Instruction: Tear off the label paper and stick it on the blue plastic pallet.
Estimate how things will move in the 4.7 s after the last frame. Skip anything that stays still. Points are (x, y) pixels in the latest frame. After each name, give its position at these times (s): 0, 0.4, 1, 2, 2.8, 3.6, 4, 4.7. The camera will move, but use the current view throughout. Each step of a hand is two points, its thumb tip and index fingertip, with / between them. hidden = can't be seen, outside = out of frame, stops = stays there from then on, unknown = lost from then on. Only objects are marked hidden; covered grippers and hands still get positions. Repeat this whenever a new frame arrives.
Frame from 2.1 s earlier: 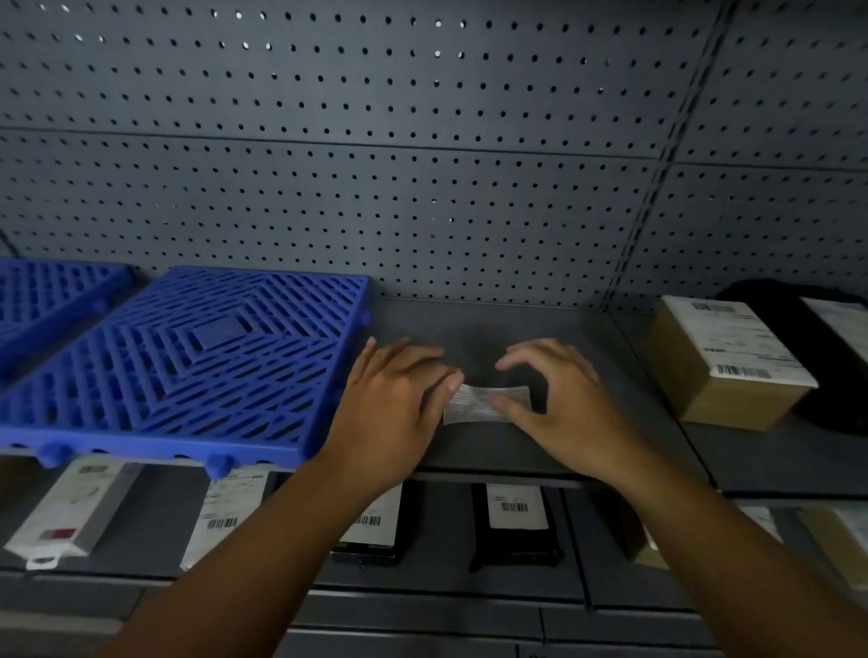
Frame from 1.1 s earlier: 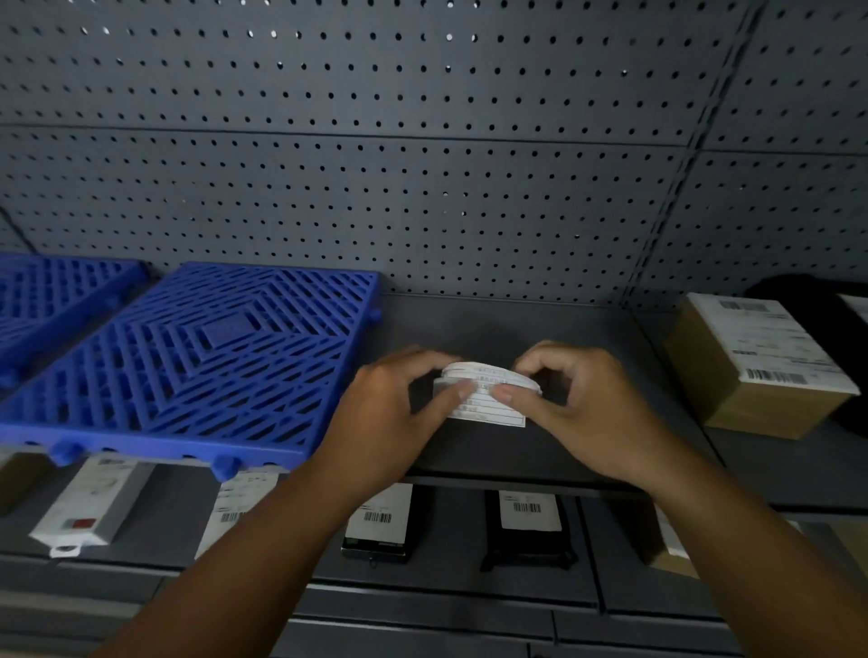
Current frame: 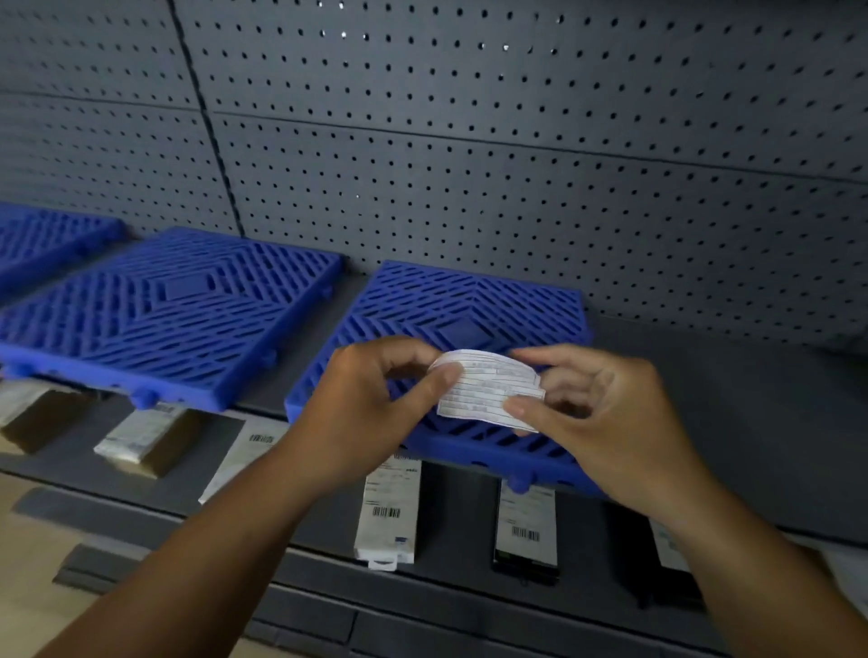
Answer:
white paper label: hidden (457, 361) (412, 372) (275, 381) (351, 399) stops
white paper label: hidden (397, 338) (340, 340) outside outside outside outside outside
left hand: (451, 369)/(456, 379) (396, 348)/(405, 358) (337, 358)/(340, 366) outside/(4, 304) outside outside outside outside
right hand: (510, 407)/(512, 363) (501, 426)/(496, 397) (409, 381)/(423, 329) (144, 352)/(142, 349) outside outside outside outside/(7, 265)

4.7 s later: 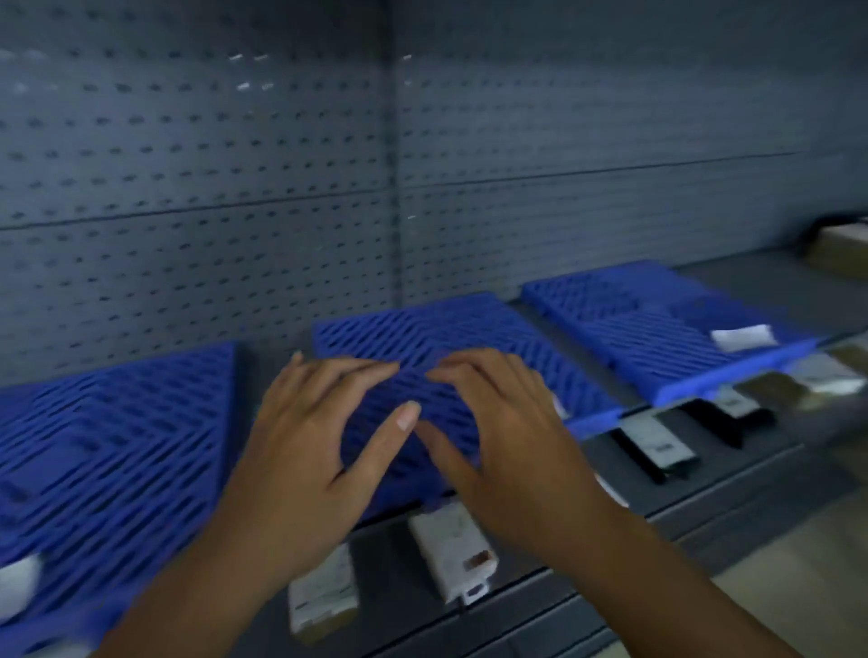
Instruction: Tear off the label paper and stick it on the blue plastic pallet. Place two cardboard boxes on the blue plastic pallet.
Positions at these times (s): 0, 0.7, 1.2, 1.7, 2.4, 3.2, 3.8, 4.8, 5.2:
cardboard box with shipping label: (841, 248) (841, 248) (841, 248) (841, 248) (841, 248) (856, 248) outside (775, 283) (673, 267)
cardboard box with shipping label: hidden outside outside outside outside outside outside (822, 236) (760, 242)
left hand: (410, 407)/(406, 362) outside outside outside outside outside outside outside/(804, 262) (779, 272)/(672, 245)
right hand: (425, 424)/(435, 380) outside outside outside outside outside outside (858, 269)/(840, 214) (781, 265)/(777, 224)

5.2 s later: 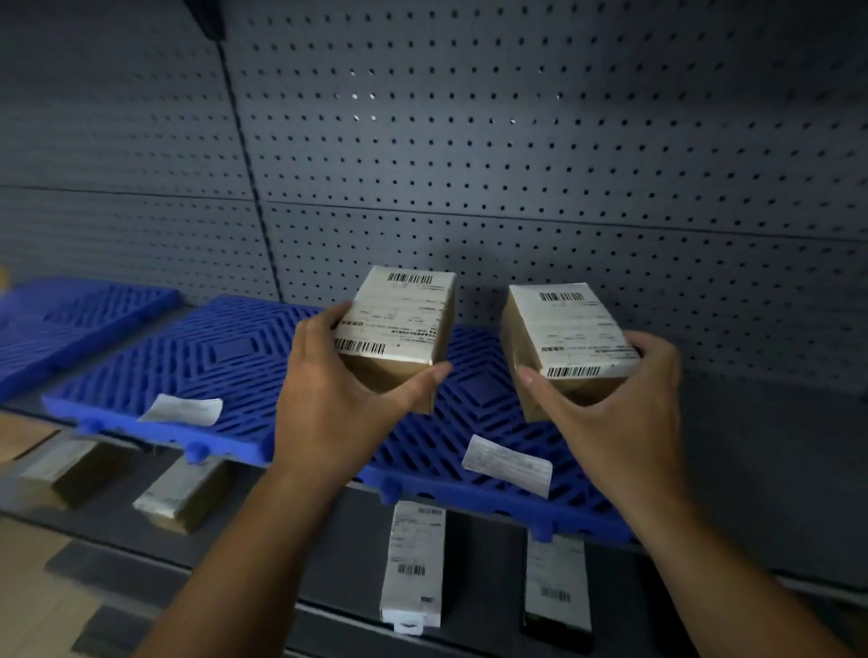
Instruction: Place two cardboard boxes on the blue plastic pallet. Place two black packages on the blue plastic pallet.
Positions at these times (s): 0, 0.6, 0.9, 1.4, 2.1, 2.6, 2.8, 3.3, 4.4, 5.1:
cardboard box with shipping label: (396, 332) (435, 344) (436, 354) (441, 360) stops
cardboard box with shipping label: (567, 346) (573, 362) (562, 372) (550, 375) stops
left hand: (446, 376)/(347, 300) (476, 381)/(399, 313) (479, 387)/(400, 324) (465, 365)/(380, 302) (860, 438)/(778, 342) outside outside outside outside outside
right hand: (524, 380)/(617, 330) (521, 383)/(620, 350) (511, 393)/(605, 358) (505, 394)/(627, 344) outside outside outside outside outside outside

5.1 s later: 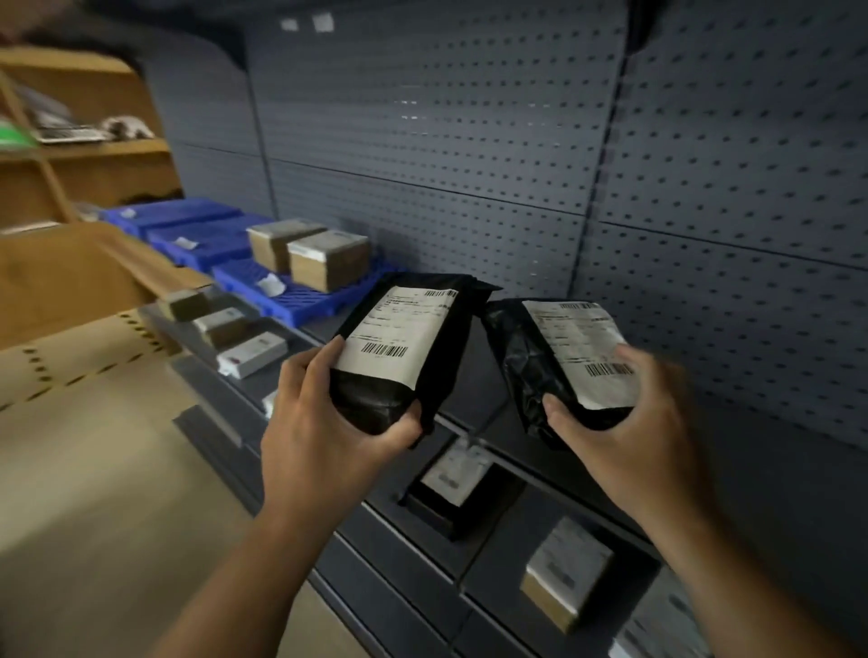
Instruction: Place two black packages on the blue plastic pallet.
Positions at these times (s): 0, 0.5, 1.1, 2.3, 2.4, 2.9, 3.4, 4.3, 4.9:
black package with white label: (403, 347) (113, 317) outside (22, 180) (40, 175) (127, 171) (154, 184) (165, 191) (162, 194)
black package with white label: (564, 366) (273, 306) (121, 265) (88, 180) (103, 178) (159, 177) (173, 197) (183, 202) (182, 207)
left hand: (411, 412)/(332, 329) (121, 365)/(27, 315) outside (22, 193)/outside (36, 186)/(10, 166) (104, 179)/(106, 163) (130, 188)/(138, 175) (144, 197)/(148, 182) (106, 179)/(119, 174)
right hand: (540, 403)/(600, 346) (256, 341)/(307, 279) (106, 285)/(151, 246) (68, 186)/(106, 173) (83, 182)/(119, 170) (134, 178)/(164, 169) (146, 193)/(176, 189) (155, 202)/(180, 196) (130, 194)/(160, 190)

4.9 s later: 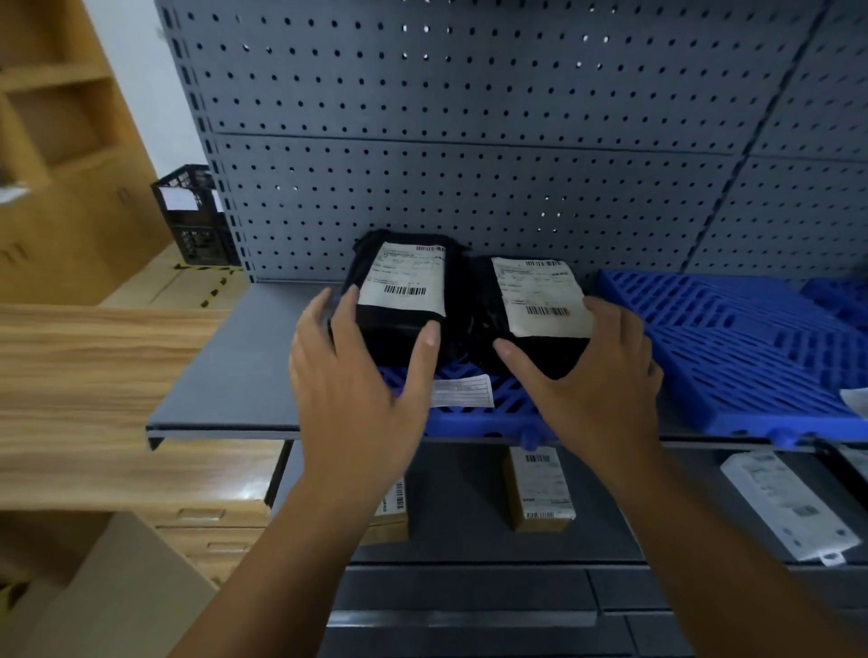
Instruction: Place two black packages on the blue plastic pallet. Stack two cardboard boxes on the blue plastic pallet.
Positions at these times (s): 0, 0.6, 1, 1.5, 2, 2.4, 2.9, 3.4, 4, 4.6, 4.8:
small cardboard box with sideways barcode: (388, 511) (388, 511) (388, 511) (383, 495) (456, 507) (609, 558) outside outside outside outside outside
small cardboard box with white top label: (538, 487) (538, 487) (538, 487) (538, 486) (584, 512) (768, 603) outside outside outside outside outside
left hand: (430, 333)/(357, 291) (520, 544)/(491, 510) (434, 544)/(359, 504) (418, 534)/(350, 503) (490, 554)/(426, 510) (658, 655)/(567, 535) outside/(848, 600) outside outside outside outside
right hand: (504, 344)/(586, 298) (593, 509)/(625, 505) (526, 530)/(593, 488) (507, 514)/(578, 500) (553, 548)/(625, 528) (725, 638)/(835, 647) outside outside outside outside outside

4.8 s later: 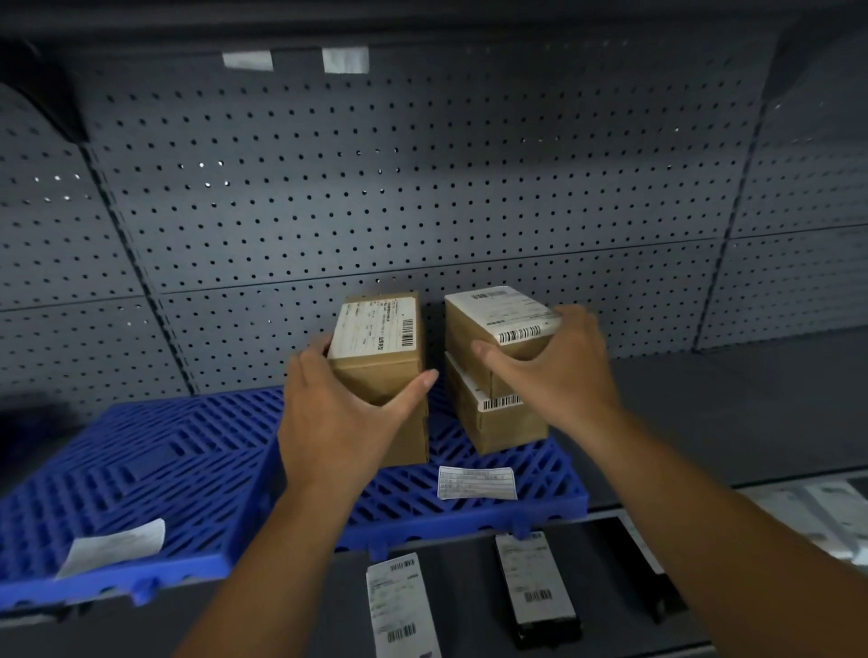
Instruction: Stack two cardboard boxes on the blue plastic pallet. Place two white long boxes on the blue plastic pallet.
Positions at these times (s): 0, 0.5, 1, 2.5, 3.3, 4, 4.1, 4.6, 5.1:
cardboard box with shipping label: (403, 434) (403, 434) (403, 434) (392, 416) stops
left hand: (436, 373)/(335, 333) (446, 409)/(322, 347) (434, 432)/(326, 369) (434, 387)/(329, 347) (440, 414)/(330, 367) (380, 449)/(302, 410) (369, 468)/(292, 430) (354, 630)/(283, 589) outside
right hand: (475, 344)/(545, 309) (458, 386)/(563, 301) (459, 398)/(585, 305) (472, 384)/(541, 329) (465, 401)/(544, 337) (496, 423)/(584, 365) (490, 439)/(567, 372) (433, 599)/(476, 508) outside/(381, 621)

